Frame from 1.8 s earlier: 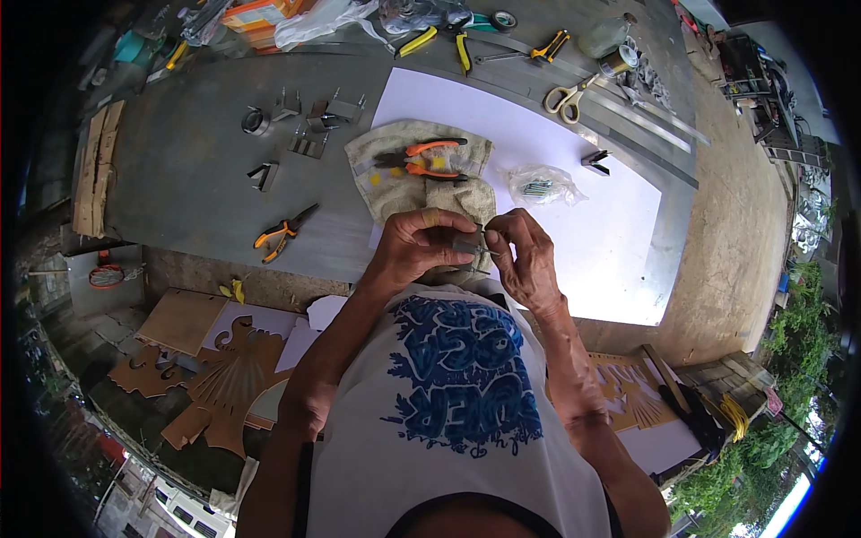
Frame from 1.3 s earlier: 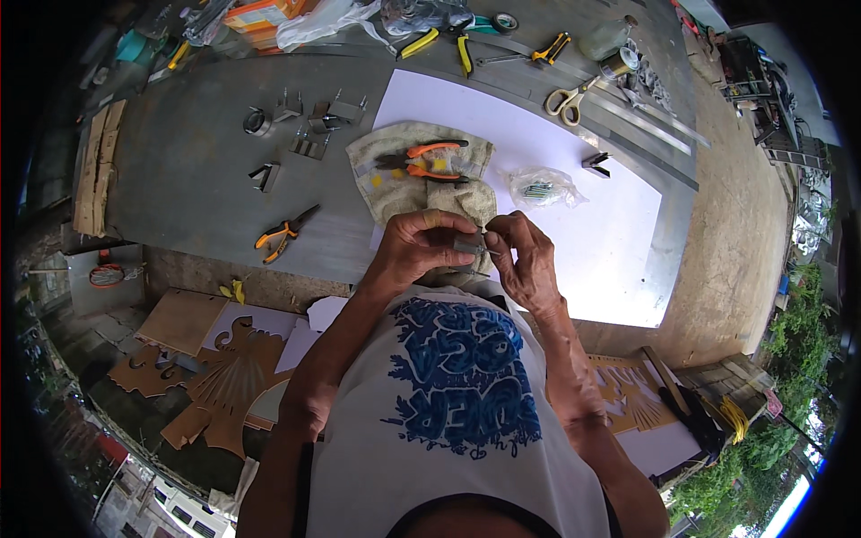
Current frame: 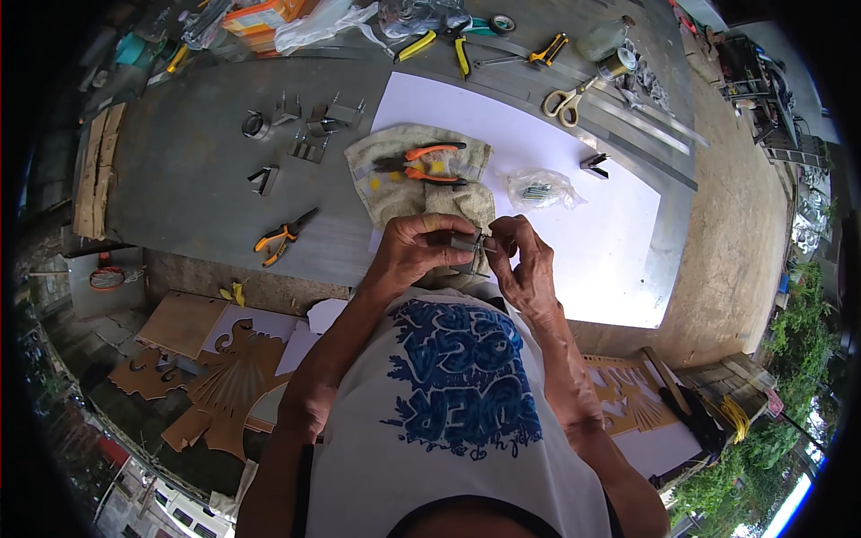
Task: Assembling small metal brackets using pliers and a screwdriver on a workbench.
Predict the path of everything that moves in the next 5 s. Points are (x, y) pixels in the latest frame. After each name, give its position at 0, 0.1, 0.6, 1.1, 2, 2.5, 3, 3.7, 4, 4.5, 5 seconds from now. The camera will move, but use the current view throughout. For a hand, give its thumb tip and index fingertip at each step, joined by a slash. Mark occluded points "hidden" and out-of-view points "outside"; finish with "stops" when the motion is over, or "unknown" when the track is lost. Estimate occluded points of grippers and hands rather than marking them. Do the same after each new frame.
small metal bracket with pins: (468, 249) (468, 248) (467, 248) (467, 248) (470, 249) (470, 250) (470, 252) (462, 254) (451, 266) (462, 266) (464, 264)
left hand: (468, 258)/(472, 231) (466, 260)/(471, 232) (467, 261)/(470, 232) (465, 263)/(469, 233) (469, 264)/(473, 233) (467, 266)/(472, 233) (468, 267)/(474, 235) (459, 267)/(465, 242) (447, 275)/(446, 260) (454, 280)/(464, 257) (457, 278)/(468, 254)
right hand: (493, 240)/(496, 232) (494, 238)/(496, 234) (502, 251)/(494, 231) (498, 253)/(494, 234) (493, 243)/(494, 233) (494, 245)/(494, 233) (492, 245)/(492, 234) (487, 257)/(498, 237) (479, 281)/(493, 257) (486, 264)/(496, 251) (489, 260)/(497, 245)

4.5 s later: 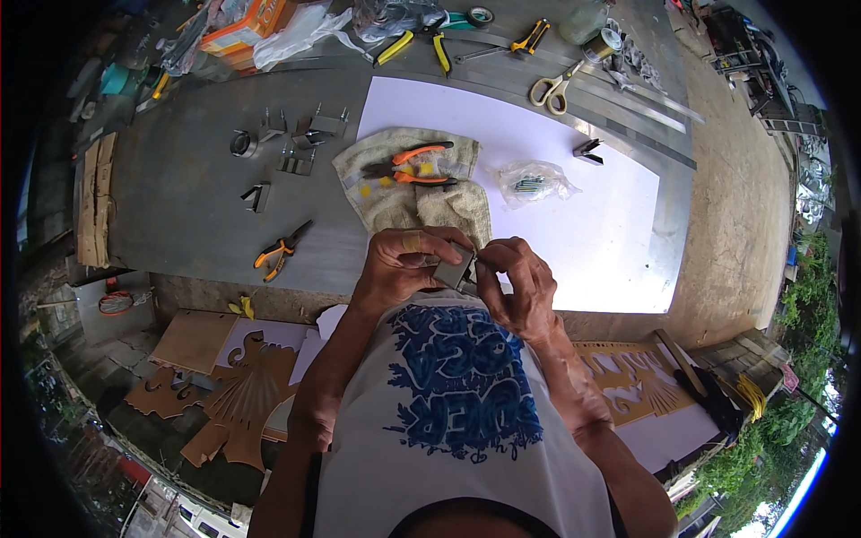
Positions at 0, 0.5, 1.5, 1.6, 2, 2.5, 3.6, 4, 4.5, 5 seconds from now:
small metal bracket with pins: (455, 269) (457, 267) (437, 253) (405, 241) (262, 271) (244, 281) (363, 253) (374, 264) (380, 277) (388, 282)
long-nose pliers with black and yellow-orange handles: (282, 247) (282, 247) (282, 247) (282, 247) (282, 247) (287, 243) (458, 239) (464, 250) stops
left hand: (449, 283)/(456, 261) (452, 281)/(460, 257) (434, 267)/(437, 237) (407, 255)/(405, 223) (257, 280)/(253, 255) (236, 289)/(234, 265) (351, 256)/(353, 226) (357, 258)/(371, 230) (362, 270)/(378, 242) (370, 278)/(389, 250)
right hand: (479, 266)/(487, 252) (482, 261)/(489, 245) (471, 254)/(475, 240) (467, 244)/(470, 230) (362, 270)/(351, 259) (302, 264)/(303, 248) (483, 271)/(470, 250) (489, 270)/(477, 245) (489, 262)/(472, 240) (491, 260)/(473, 241)

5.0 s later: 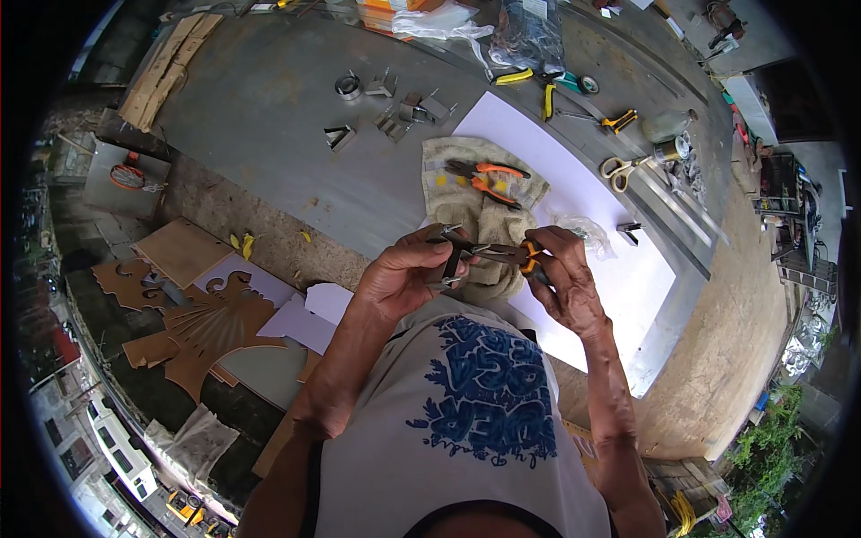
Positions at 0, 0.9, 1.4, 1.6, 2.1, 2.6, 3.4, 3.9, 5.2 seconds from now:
small metal bracket with pins: (451, 256) (460, 275) (463, 275) (465, 264) (467, 276) (474, 301) (474, 306) (478, 304) (484, 276)
long-nose pliers with black and yellow-orange handles: (523, 257) (527, 275) (525, 285) (532, 275) (552, 268) (550, 270) (547, 280) (545, 286) (565, 275)
left hand: (442, 242)/(461, 230) (458, 271)/(467, 243) (473, 293)/(470, 249) (470, 273)/(467, 232) (471, 277)/(480, 247) (475, 281)/(497, 266) (475, 284)/(495, 275) (480, 282)/(498, 274) (490, 277)/(495, 250)
right hand: (534, 279)/(531, 254) (534, 296)/(533, 274) (520, 305)/(528, 282) (526, 302)/(533, 279) (559, 281)/(560, 256) (556, 278)/(554, 258) (554, 286)/(552, 268) (551, 292)/(552, 275) (574, 288)/(576, 268)

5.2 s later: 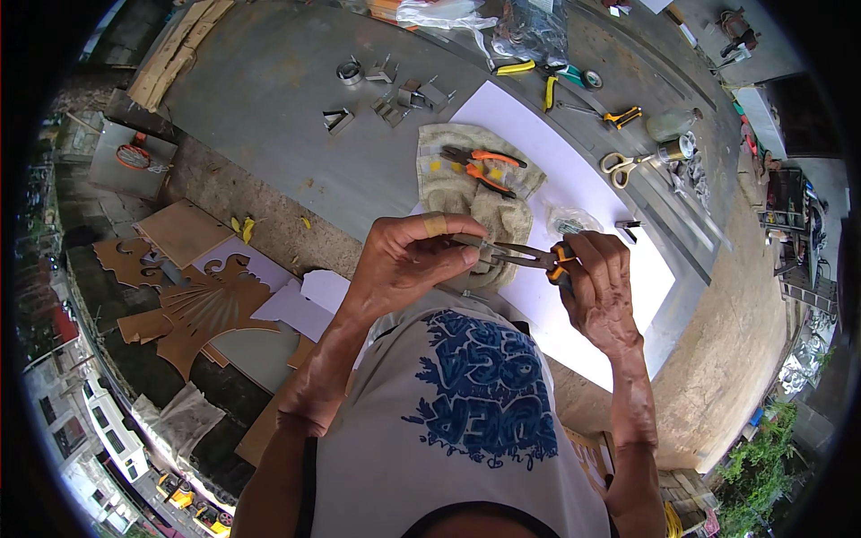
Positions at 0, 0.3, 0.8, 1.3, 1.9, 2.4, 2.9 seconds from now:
small metal bracket with pins: (467, 257) (466, 258) (463, 261) (464, 261) (464, 264) (459, 272) (455, 296)
left hand: (474, 258)/(480, 231) (475, 256)/(480, 228) (470, 261)/(476, 235) (472, 260)/(478, 236) (472, 266)/(480, 241) (467, 274)/(477, 253) (457, 275)/(478, 271)
right hand: (564, 278)/(566, 256) (563, 278)/(567, 253) (561, 281)/(559, 261) (557, 285)/(559, 263) (556, 299)/(559, 277) (566, 293)/(563, 268) (564, 284)/(558, 262)

